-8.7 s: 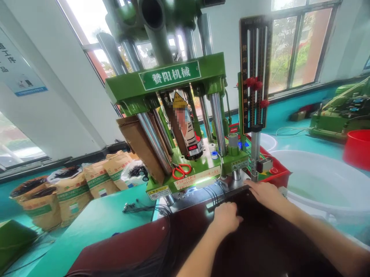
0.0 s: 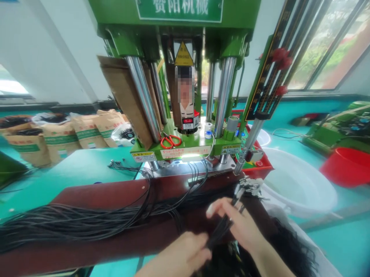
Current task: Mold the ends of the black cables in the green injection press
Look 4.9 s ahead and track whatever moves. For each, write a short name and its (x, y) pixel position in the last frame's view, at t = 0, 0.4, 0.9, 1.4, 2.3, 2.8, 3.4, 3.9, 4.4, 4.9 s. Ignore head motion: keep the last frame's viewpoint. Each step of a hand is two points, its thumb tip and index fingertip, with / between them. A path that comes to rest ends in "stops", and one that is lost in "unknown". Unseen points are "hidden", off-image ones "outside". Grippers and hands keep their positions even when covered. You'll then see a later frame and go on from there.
slotted metal jig bar: (199, 178) (199, 178) (199, 178) (199, 178) (199, 178) (199, 178) (199, 178) (199, 178) (203, 177) (222, 185)
small bunch of black cables with metal plugs: (223, 225) (216, 210) (221, 205) (232, 199) (250, 188) (254, 188) (247, 207) (241, 227) (218, 202) (218, 205)
left hand: (210, 250)/(208, 258) (219, 217)/(221, 224) (224, 210)/(226, 215) (232, 201)/(233, 212) (252, 196)/(249, 206) (251, 190)/(247, 198) (255, 210)/(253, 213) (248, 211)/(250, 227) (222, 195)/(223, 203) (228, 203)/(223, 208)
right hand: (222, 201)/(213, 210) (212, 204)/(204, 199) (223, 204)/(222, 207) (237, 192)/(235, 193) (250, 191)/(248, 190) (264, 186)/(264, 185) (248, 200)/(238, 194) (234, 206)/(221, 195) (224, 174)/(218, 173) (238, 199)/(238, 201)

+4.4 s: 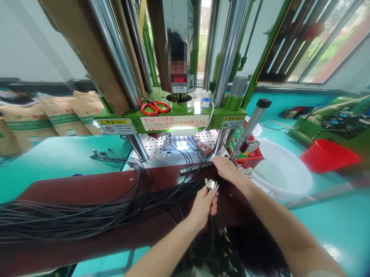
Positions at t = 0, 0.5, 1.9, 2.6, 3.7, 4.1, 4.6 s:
slotted metal jig bar: (196, 167) (216, 176) (227, 179) (224, 179) (222, 181) (220, 183) (220, 183)
small bunch of black cables with metal plugs: (211, 192) (211, 196) hidden (208, 190) (201, 187) (208, 193) (208, 193)
left hand: (216, 186)/(216, 193) (221, 194)/(216, 198) unknown
right hand: (218, 164)/(212, 163) (232, 189)/(231, 191) (236, 194)/(230, 186) (235, 196)/(228, 188) stops

